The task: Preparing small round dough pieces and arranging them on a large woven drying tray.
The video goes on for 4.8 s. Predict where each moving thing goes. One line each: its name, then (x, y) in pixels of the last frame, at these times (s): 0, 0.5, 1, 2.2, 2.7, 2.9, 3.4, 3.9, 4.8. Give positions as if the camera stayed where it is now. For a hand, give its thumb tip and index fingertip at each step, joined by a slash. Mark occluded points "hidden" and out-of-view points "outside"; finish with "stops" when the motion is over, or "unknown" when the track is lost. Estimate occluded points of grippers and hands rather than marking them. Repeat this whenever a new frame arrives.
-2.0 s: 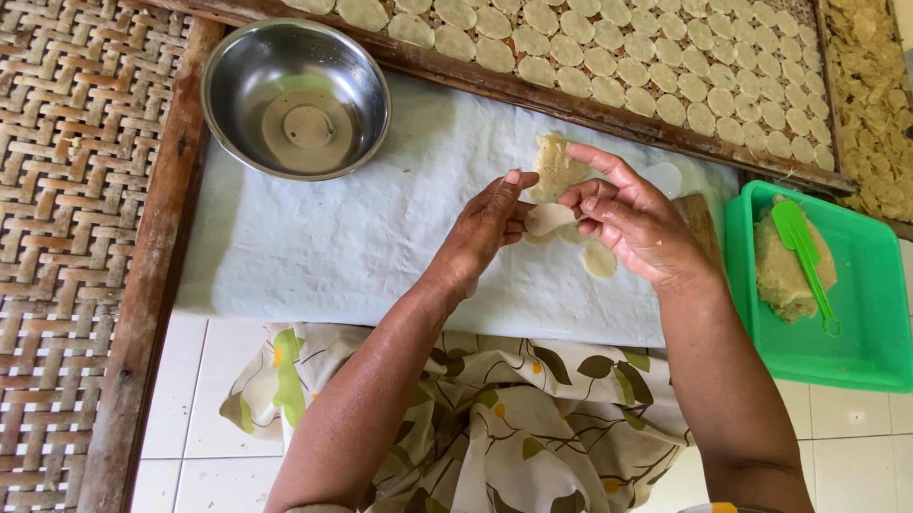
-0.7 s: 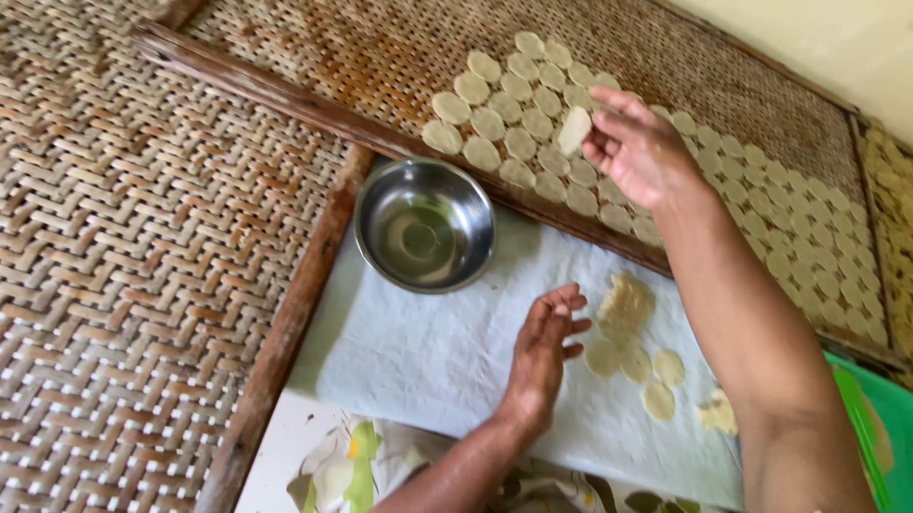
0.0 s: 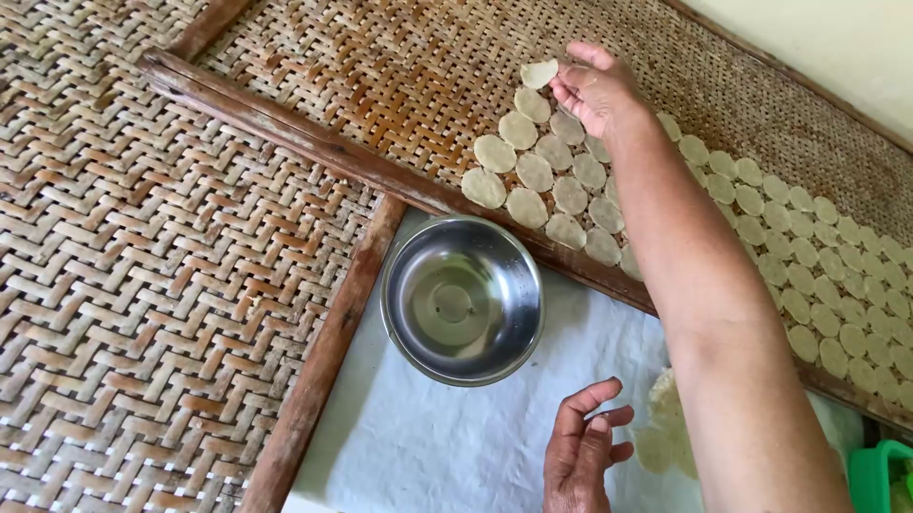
left hand: (599, 417)/(611, 391) (593, 415)/(605, 388) (594, 416)/(607, 390) (586, 376)/(599, 364) (629, 395)/(622, 389) (595, 376)/(631, 393) (594, 374)/(627, 379) (600, 379)/(636, 384) (616, 389)/(647, 391)
right hand: (560, 71)/(565, 46) (562, 74)/(567, 48) (557, 74)/(567, 48) (689, 154)/(676, 144) (784, 488)/(781, 455) (739, 506)/(742, 477) (740, 509)/(744, 473) (729, 504)/(731, 464) (751, 499)/(753, 458)

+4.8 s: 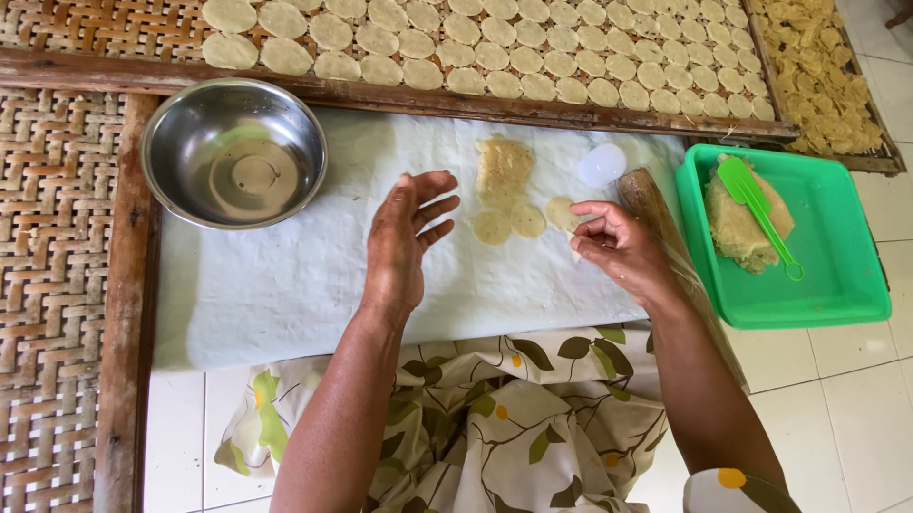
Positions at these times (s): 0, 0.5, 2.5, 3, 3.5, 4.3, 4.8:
thin round dough piece: (576, 247) (520, 247) outside outside outside stops
left hand: (398, 179)/(441, 179) (475, 204)/(507, 199) (494, 267)/(497, 271) unknown
right hand: (574, 244)/(572, 214) (532, 239)/(514, 206) outside outside outside (588, 198)/(582, 180) (576, 198)/(565, 192)

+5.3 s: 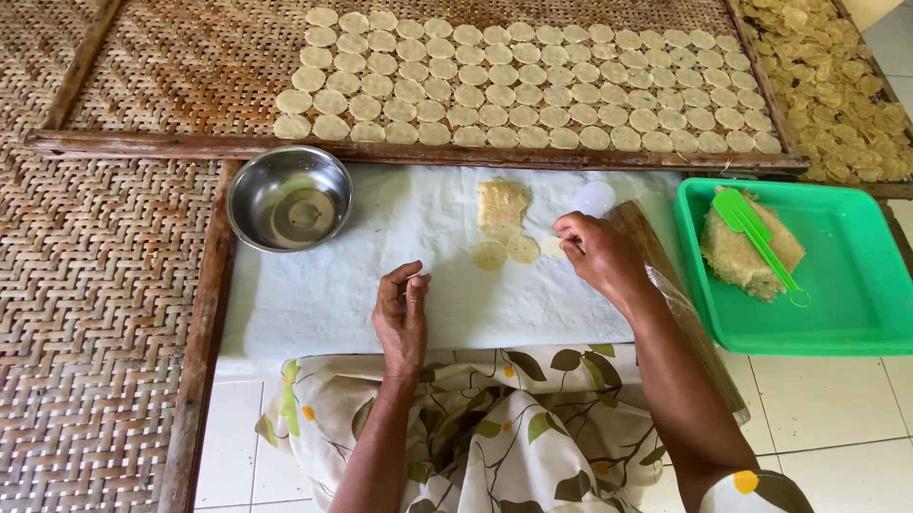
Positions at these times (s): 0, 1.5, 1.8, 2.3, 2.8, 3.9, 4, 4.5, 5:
thin round dough piece: (553, 247) (467, 278) (407, 198) (239, 138) (270, 159) (268, 161) (267, 162) (250, 150) (250, 150)
left hand: (418, 280)/(418, 270) (405, 258)/(434, 242) (439, 267)/(442, 246) (489, 294)/(490, 287) (484, 297)/(487, 295) (483, 300)/(486, 294) (482, 300)/(487, 293) (483, 298)/(489, 293) (436, 262)/(433, 262)
right hand: (560, 245)/(559, 229) (484, 272)/(474, 247) (418, 189)/(412, 170) (252, 130)/(247, 113) (288, 155)/(280, 137) (294, 158)/(280, 136) (294, 158)/(278, 136) (291, 140)/(255, 134) (477, 201)/(464, 181)

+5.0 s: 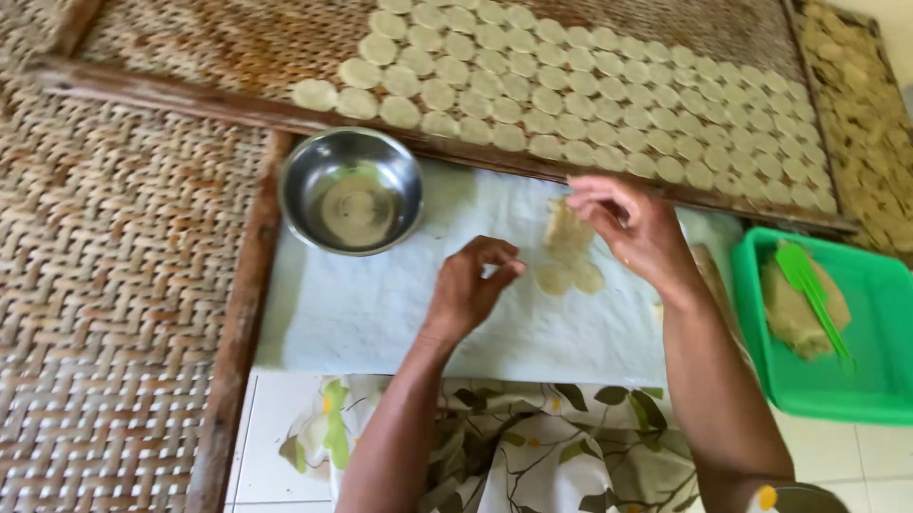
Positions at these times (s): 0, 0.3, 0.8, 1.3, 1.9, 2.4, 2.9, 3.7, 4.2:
thin round dough piece: (586, 278) (586, 278) (586, 278) (582, 271) (601, 270) (532, 138) (323, 33) (349, 66) (326, 42)
left hand: (520, 266)/(513, 263) (500, 232)/(494, 255) (506, 237)/(500, 262) (505, 238)/(503, 258) (506, 240)/(504, 260) (520, 248)/(511, 259) (525, 258)/(515, 267) (526, 254)/(517, 270) (525, 262)/(514, 266)
right hand: (584, 208)/(573, 183) (602, 291)/(603, 278) (577, 290)/(581, 271) (588, 282)/(586, 257) (620, 270)/(613, 245) (554, 124)/(545, 102) (340, 19)/outside (368, 57)/(368, 37) (337, 25)/(339, 3)

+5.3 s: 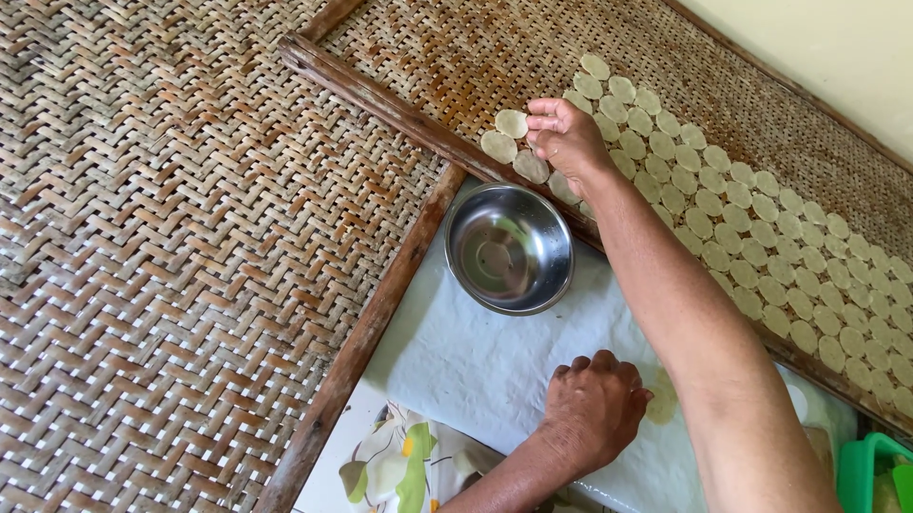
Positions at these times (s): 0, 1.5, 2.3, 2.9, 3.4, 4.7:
left hand: (643, 398)/(624, 392) (643, 402)/(624, 395) (636, 401)/(625, 386) (608, 366)/(621, 367) (571, 377)/(599, 371) (576, 377)/(599, 374)
right hand: (538, 139)/(532, 105) (530, 140)/(530, 112) (573, 165)/(563, 134) (732, 425)/(733, 398) (699, 437)/(681, 391) (742, 449)/(721, 401)

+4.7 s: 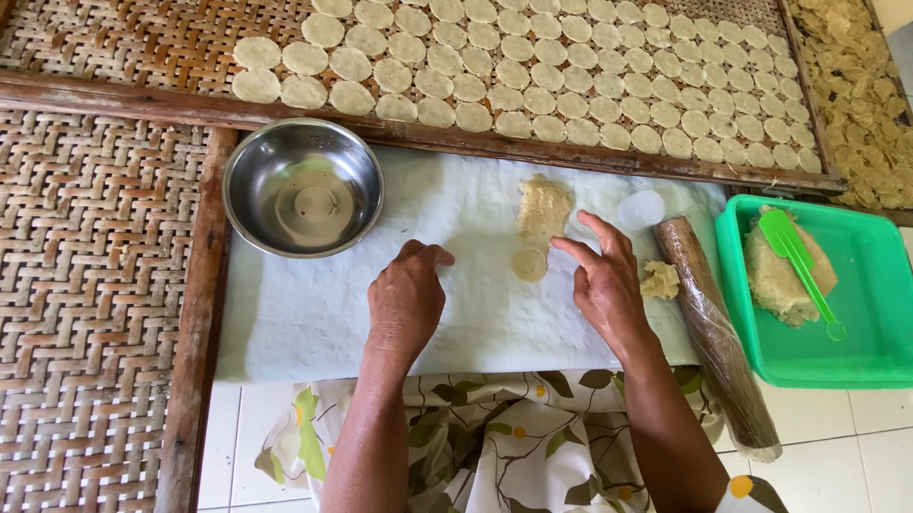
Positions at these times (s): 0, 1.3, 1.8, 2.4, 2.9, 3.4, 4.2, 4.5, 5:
right hand: (587, 272)/(556, 240) (583, 278)/(547, 240) (580, 277)/(543, 242) (582, 274)/(547, 238) (580, 271)/(545, 240) (544, 248)/(542, 240) (572, 220)/(558, 206) (568, 211)/(575, 198) (566, 190)/(556, 190)

